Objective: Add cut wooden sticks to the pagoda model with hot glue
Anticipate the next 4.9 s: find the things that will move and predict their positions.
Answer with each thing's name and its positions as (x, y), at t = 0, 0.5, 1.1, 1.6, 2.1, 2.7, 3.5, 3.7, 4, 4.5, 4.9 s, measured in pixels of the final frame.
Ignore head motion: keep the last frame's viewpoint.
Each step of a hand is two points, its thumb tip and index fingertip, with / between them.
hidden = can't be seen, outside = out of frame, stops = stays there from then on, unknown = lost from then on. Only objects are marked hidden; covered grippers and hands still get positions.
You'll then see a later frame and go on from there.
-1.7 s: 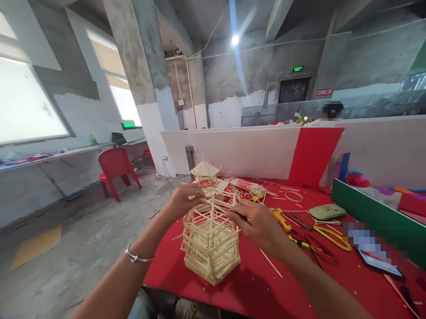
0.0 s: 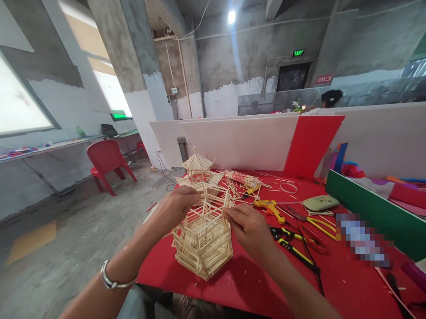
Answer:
thin wooden stick: (210, 205) hidden hidden hidden hidden (142, 176) (146, 178) stops
yellow hot glue gun: (269, 207) (269, 207) (269, 207) (269, 207) (272, 182) (191, 172) stops
left hand: (194, 198)/(204, 201) (201, 200)/(203, 204) (204, 200)/(204, 204) (201, 200)/(203, 205) (202, 199)/(204, 205) (152, 181)/(151, 178) (154, 182)/(155, 181) stops
right hand: (227, 216)/(220, 211) (272, 229)/(274, 218) (297, 234)/(297, 228) (270, 212)/(278, 212) (271, 193)/(270, 194) (203, 181)/(206, 172) stops

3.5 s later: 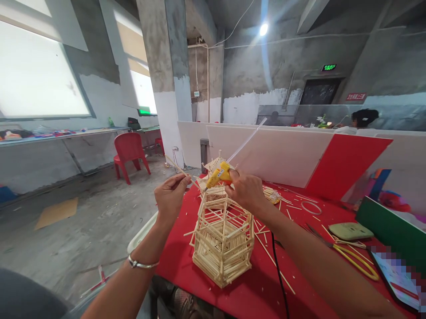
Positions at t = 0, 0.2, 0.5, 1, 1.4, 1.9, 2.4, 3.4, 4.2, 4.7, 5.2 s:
thin wooden stick: (182, 172) (183, 172) (183, 172) (183, 170) (184, 171) (220, 181) (229, 194) (230, 194) (238, 193) (232, 188) (229, 203)
yellow hot glue gun: (220, 174) (221, 174) (221, 174) (221, 174) (222, 173) (276, 189) (280, 199) (281, 200) (304, 233) stops
left hand: (190, 177)/(189, 176) (190, 177)/(189, 176) (191, 176)/(190, 175) (192, 176)/(190, 175) (192, 175)/(190, 174) (214, 189)/(219, 187) (222, 197)/(228, 196) (222, 197)/(228, 196) (233, 189)/(232, 197) (203, 172)/(208, 168) (205, 184)/(204, 186)
right hand: (229, 184)/(230, 174) (229, 184)/(230, 174) (229, 184)/(231, 173) (231, 183)/(231, 174) (231, 183)/(232, 174) (281, 200)/(284, 184) (289, 210)/(287, 193) (291, 212)/(289, 197) (296, 214)/(290, 213) (266, 219)/(263, 217) (255, 222)/(253, 218)

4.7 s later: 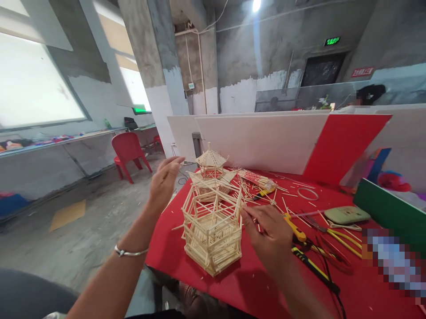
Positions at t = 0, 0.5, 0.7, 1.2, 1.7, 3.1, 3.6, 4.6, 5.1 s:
thin wooden stick: (212, 183) (215, 198) (214, 197) (215, 197) (216, 200) stops
left hand: (181, 169)/(189, 164) (189, 180)/(190, 181) (191, 181)/(191, 183) (192, 182)/(192, 184) (192, 181)/(193, 183) (177, 178)/(191, 184) (177, 178)/(191, 184) (170, 184)/(184, 188) (160, 189)/(178, 185)
right hand: (245, 212)/(241, 210) (237, 215)/(235, 212) (237, 215)/(234, 211) (239, 215)/(234, 209) (243, 219)/(243, 204) (243, 220)/(240, 216) (244, 219)/(240, 217) (250, 230)/(248, 220) (265, 243)/(258, 232)

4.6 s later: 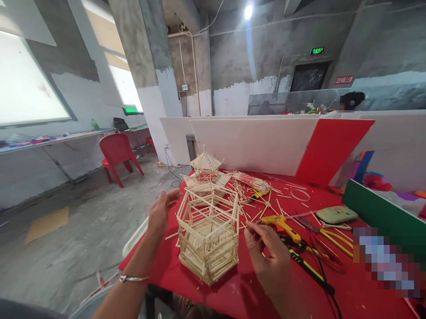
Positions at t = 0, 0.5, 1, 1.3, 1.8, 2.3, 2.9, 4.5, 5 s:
thin wooden stick: hidden (273, 255) (273, 255) (273, 255) (273, 255) (273, 255) (273, 255) (258, 232) (251, 235)
left hand: (163, 190)/(179, 193) (152, 196)/(172, 190) (190, 223)/(206, 209) outside/(305, 313) (260, 285)/(259, 273) (258, 290)/(261, 278) (256, 296)/(263, 280) unknown
right hand: (248, 237)/(246, 226) (263, 249)/(256, 238) (286, 239)/(280, 231) (290, 246)/(282, 239) (276, 267)/(274, 264) (273, 265)/(273, 268) (271, 266)/(269, 269) (273, 267)/(269, 260) (274, 268)/(268, 252)

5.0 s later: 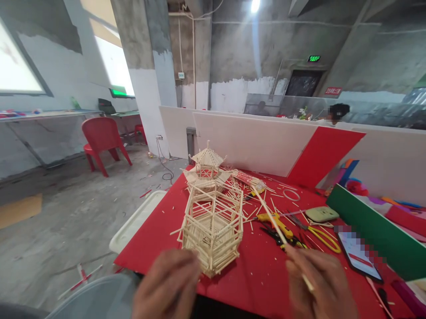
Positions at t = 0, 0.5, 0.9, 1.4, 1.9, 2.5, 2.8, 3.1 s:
thin wooden stick: (280, 233) (216, 201) (216, 199) (215, 202) (214, 206) stops
left hand: (182, 259)/(191, 251) (221, 177)/(218, 182) (223, 174)/(223, 174) (221, 162)/(218, 176) (222, 164)/(218, 178) (223, 174)/(215, 181) stops
right hand: (286, 262)/(281, 248) (217, 239)/(208, 228) (207, 243)/(206, 222) (211, 234)/(219, 212) (209, 236)/(218, 214) (210, 236)/(219, 216) (210, 237)/(219, 217) (208, 241)/(218, 220)

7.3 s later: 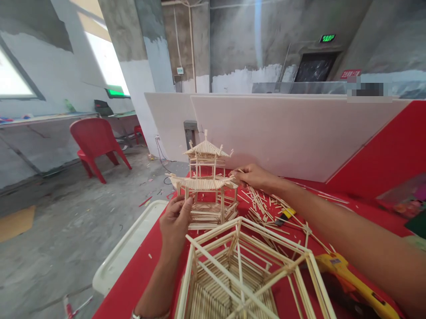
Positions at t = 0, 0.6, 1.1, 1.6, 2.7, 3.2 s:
two-tier wooden stick pagoda with roofs: (206, 183) (213, 179) (219, 178) (223, 177) (221, 181) (216, 186)
left hand: (191, 199)/(193, 203) (208, 215)/(200, 193) (207, 216)/(204, 195) (196, 206)/(194, 190) (199, 212)/(196, 195) (196, 219)/(195, 201)
right hand: (230, 174)/(233, 183) (235, 178)/(236, 183) (240, 178)/(242, 182) (246, 182)/(245, 182) (240, 180)/(241, 181) (245, 187)/(243, 184)

